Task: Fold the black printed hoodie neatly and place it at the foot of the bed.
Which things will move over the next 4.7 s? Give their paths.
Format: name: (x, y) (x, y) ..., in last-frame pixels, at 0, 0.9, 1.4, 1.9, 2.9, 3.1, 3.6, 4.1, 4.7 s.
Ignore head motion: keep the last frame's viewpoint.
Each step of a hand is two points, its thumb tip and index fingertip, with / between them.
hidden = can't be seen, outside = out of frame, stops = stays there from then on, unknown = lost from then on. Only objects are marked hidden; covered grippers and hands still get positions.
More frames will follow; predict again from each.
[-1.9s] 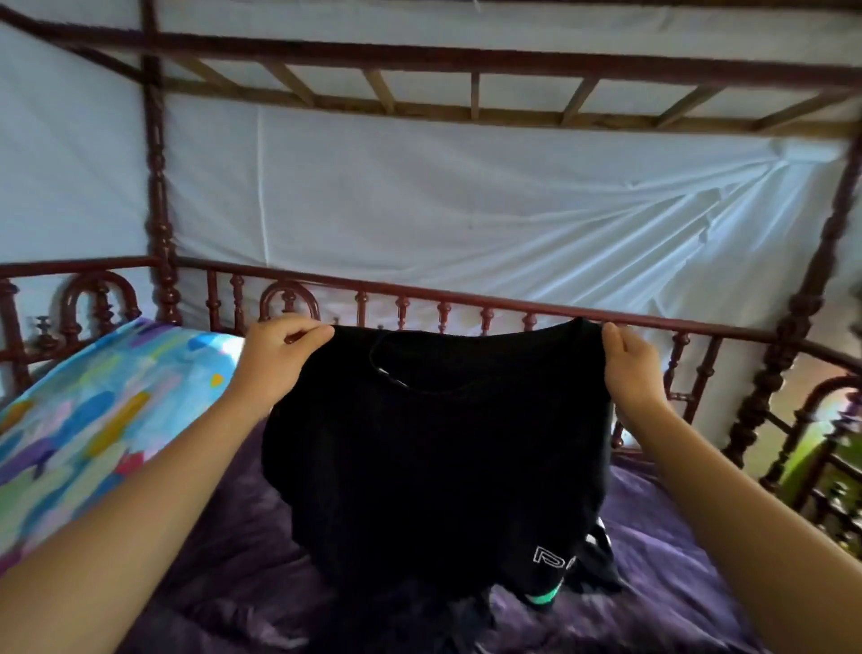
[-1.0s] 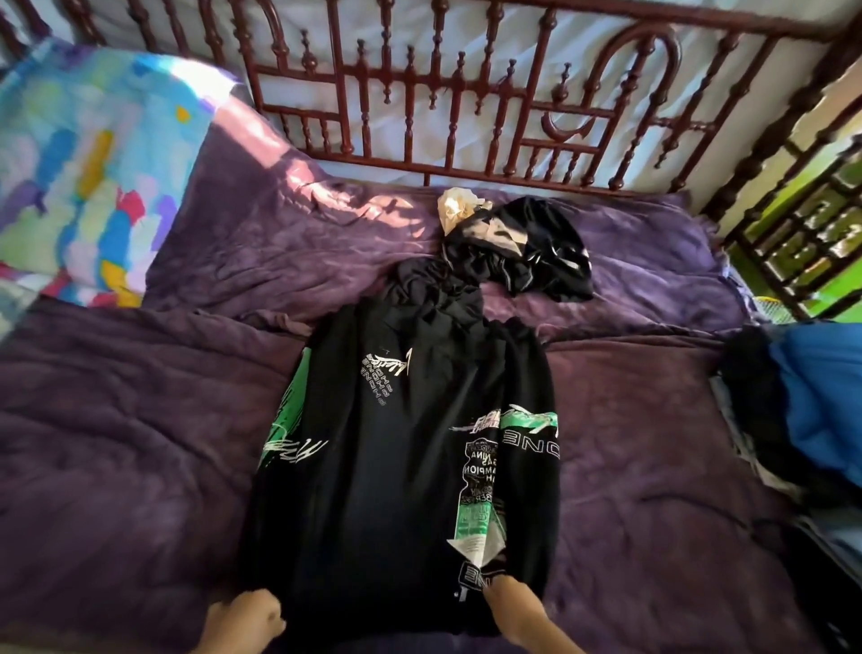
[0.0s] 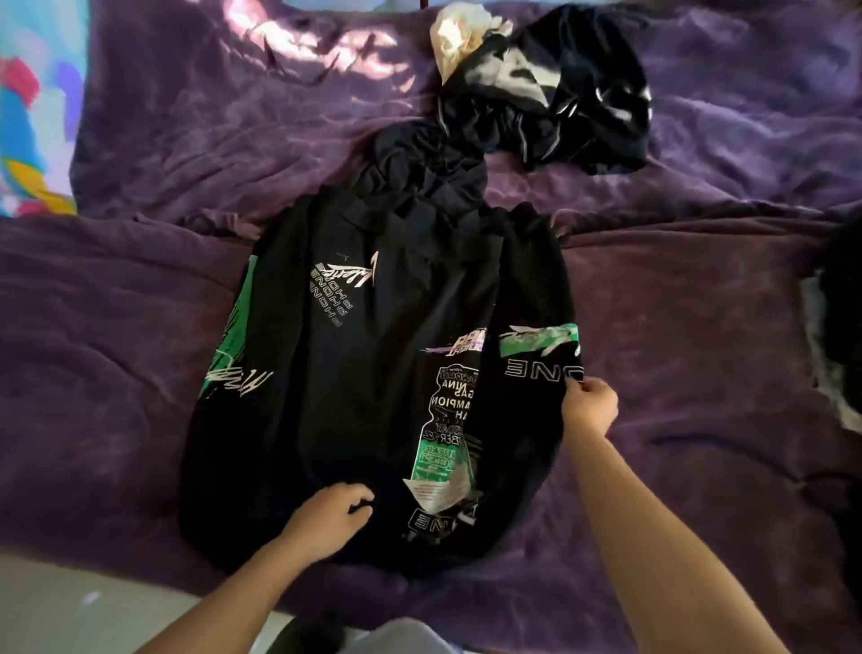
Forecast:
black printed hoodie: (384, 391) (367, 396) (370, 397) (376, 397) (379, 389) (375, 389) (361, 384) (363, 376) (352, 374)
left hand: (372, 500)/(375, 485) (441, 598)/(452, 572) (433, 531)/(438, 508) (427, 519)/(432, 491) (420, 482)/(415, 443) (405, 461)/(396, 432) (344, 432)/(337, 427) (323, 349)/(329, 348) (224, 407)/(224, 413)
right hand: (577, 381)/(575, 387) (596, 438)/(626, 418) (741, 525)/(746, 535) (703, 448)/(713, 438) (733, 472)/(748, 469) (650, 367)/(670, 353) (475, 493)/(468, 438) (531, 545)/(536, 513) (311, 436)/(327, 399)

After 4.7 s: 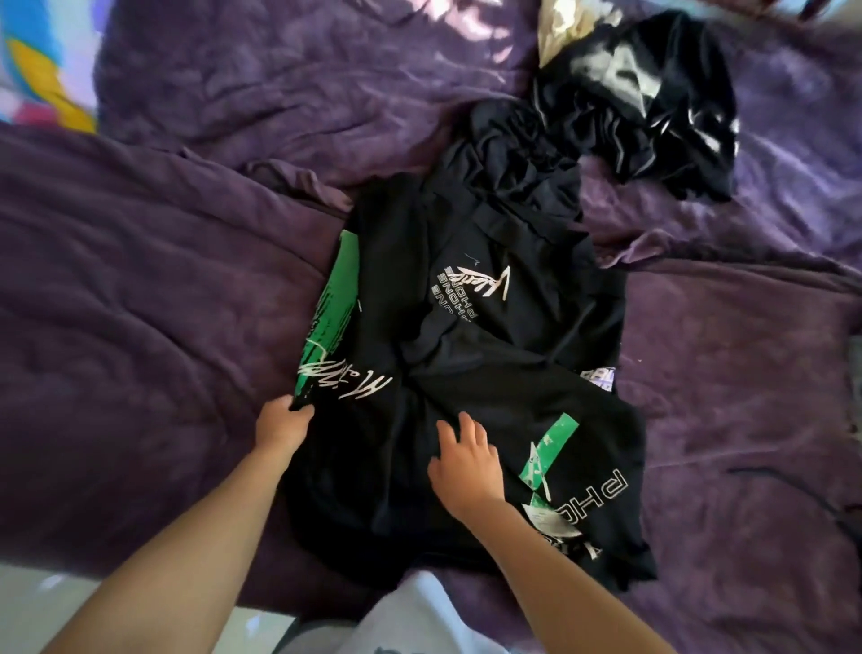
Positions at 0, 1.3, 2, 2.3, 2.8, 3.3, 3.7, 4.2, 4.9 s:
black printed hoodie: (465, 384) (368, 379) (476, 378) (482, 383) (483, 387) (489, 370) (484, 350) (485, 320) (479, 306)
left hand: (308, 406)/(301, 410) (252, 442)/(235, 434) (377, 511)/(416, 489) (338, 591)/(391, 550) (390, 405)/(380, 377) (430, 288)/(423, 264) (477, 240)/(480, 212) (431, 156)/(437, 145) (386, 132)/(394, 115)
right hand: (434, 452)/(441, 411) (329, 211)/(305, 177) (541, 385)/(541, 407) (499, 386)/(522, 394) (530, 358)/(528, 375) (615, 347)/(635, 353) (608, 295)/(590, 271) (599, 263)/(582, 235) (664, 217)/(672, 227)

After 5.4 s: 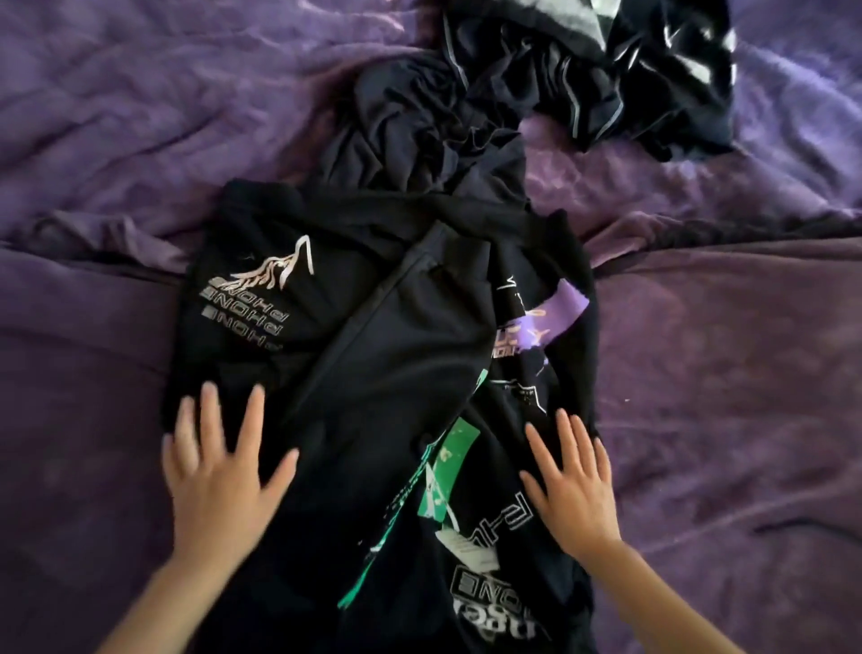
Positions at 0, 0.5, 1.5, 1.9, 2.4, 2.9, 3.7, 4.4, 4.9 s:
black printed hoodie: (388, 432) (395, 478) (391, 561) (398, 546) (400, 418) (402, 405) outside (359, 497) (361, 488)
left hand: (296, 436)/(254, 399) outside/(197, 606) outside outside/(13, 539) (176, 543)/(136, 519) (208, 526)/(196, 536) outside (242, 646)/(200, 576) (257, 631)/(229, 557)
right hand: (521, 457)/(533, 437) (593, 603)/(597, 611) outside (727, 563)/(662, 532) (575, 535)/(574, 538) (566, 542)/(574, 545) outside (545, 564)/(590, 550) (567, 521)/(569, 516)

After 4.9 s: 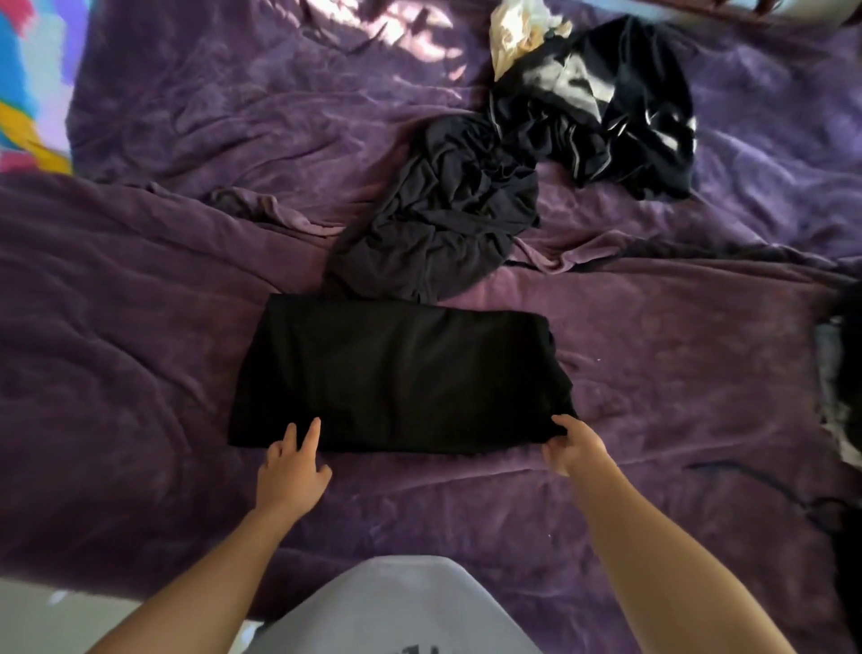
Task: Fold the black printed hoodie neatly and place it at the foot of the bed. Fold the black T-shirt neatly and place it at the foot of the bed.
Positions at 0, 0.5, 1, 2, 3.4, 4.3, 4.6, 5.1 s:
black printed hoodie: (404, 378) (302, 386) (294, 382) (283, 375) outside outside outside outside
left hand: (326, 458)/(312, 410) (290, 416)/(290, 400) (258, 389)/(253, 363) (248, 404)/(234, 368) (632, 397)/(703, 386) outside outside (493, 260)/(470, 180)
right hand: (543, 419)/(546, 421) (349, 363)/(354, 356) (374, 424)/(395, 397) (339, 441)/(370, 387) outside outside outside (768, 277)/(777, 209)

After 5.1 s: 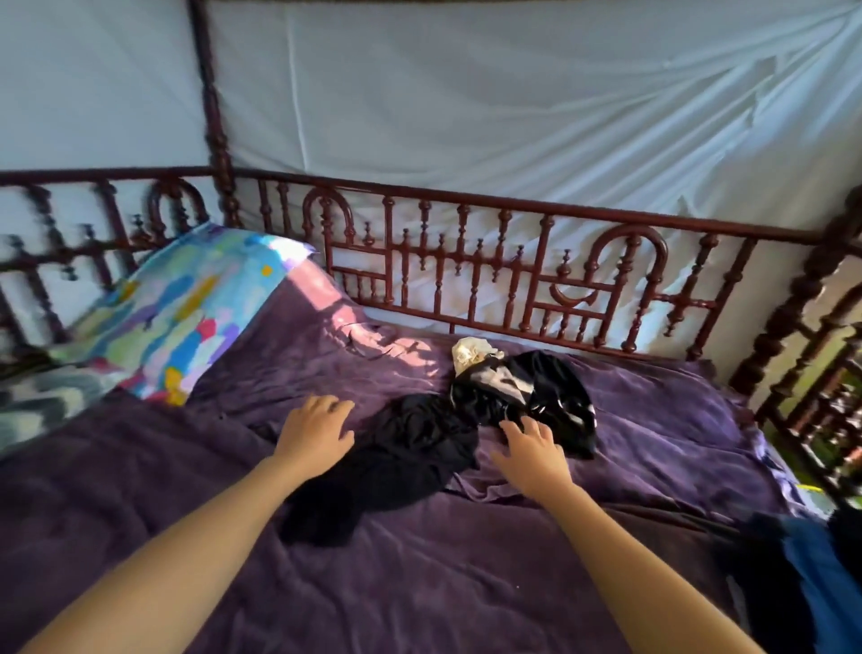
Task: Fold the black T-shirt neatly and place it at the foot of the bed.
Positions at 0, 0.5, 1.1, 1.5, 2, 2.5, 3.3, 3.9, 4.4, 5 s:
plain black T-shirt: (393, 461) (393, 461) (393, 461) (396, 466) (370, 481) (291, 515) (248, 589) (289, 580) (283, 560) (344, 458)
left hand: (353, 426)/(352, 394) (261, 474)/(267, 455) (294, 512)/(289, 497) (308, 503)/(308, 502) (272, 515)/(267, 517) (136, 562)/(138, 559) (149, 576)/(157, 562) (220, 516)/(229, 510) (286, 477)/(303, 444) (286, 341)/(289, 342)
right hand: (491, 448)/(501, 419) (367, 512)/(387, 496) (336, 522)/(367, 495) (328, 517)/(354, 505) (326, 519)/(327, 519) (189, 543)/(187, 535) (271, 603)/(288, 585) (311, 534)/(358, 531) (325, 464)/(318, 468) (388, 239)/(375, 238)

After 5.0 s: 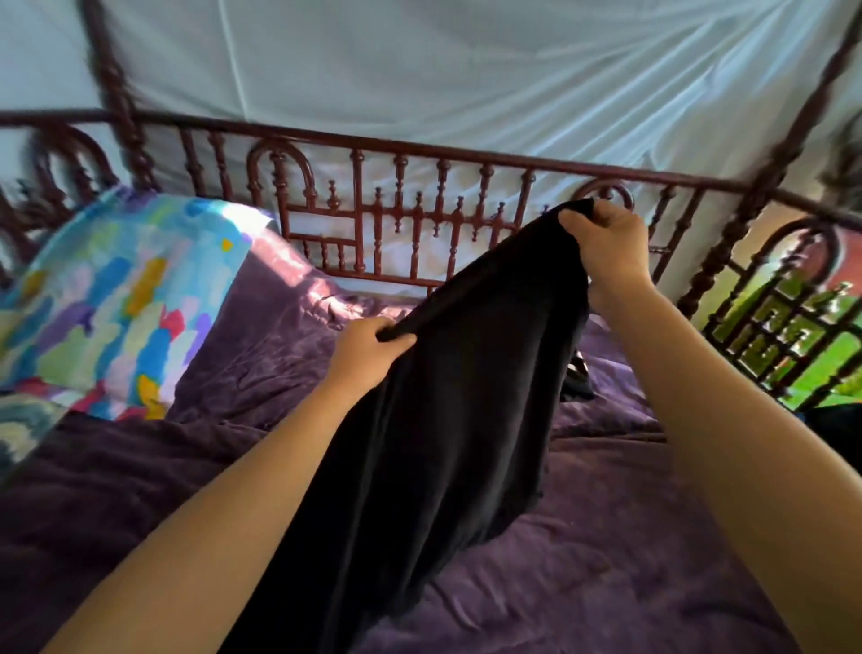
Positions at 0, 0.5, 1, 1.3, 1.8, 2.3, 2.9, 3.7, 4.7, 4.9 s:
plain black T-shirt: (438, 445) (516, 428) (467, 498) (438, 520) (370, 608) (341, 611) (372, 568) (279, 587) (244, 579) (242, 599)
left hand: (413, 336)/(408, 337) (394, 371)/(393, 351) (392, 509)/(383, 510) (442, 517)/(437, 535) outside/(240, 652) (283, 577)/(275, 550) (352, 488)/(348, 490) (243, 524)/(228, 508) (149, 607)/(148, 600) (77, 642)/(82, 636)
right hand: (557, 215)/(556, 216) (660, 271)/(649, 278) (527, 545)/(527, 554) (439, 604)/(448, 613) (438, 584)/(453, 589) (399, 557)/(417, 537) (411, 518)/(404, 502) (335, 552)/(351, 510) (220, 560)/(232, 563) (286, 515)/(291, 481)

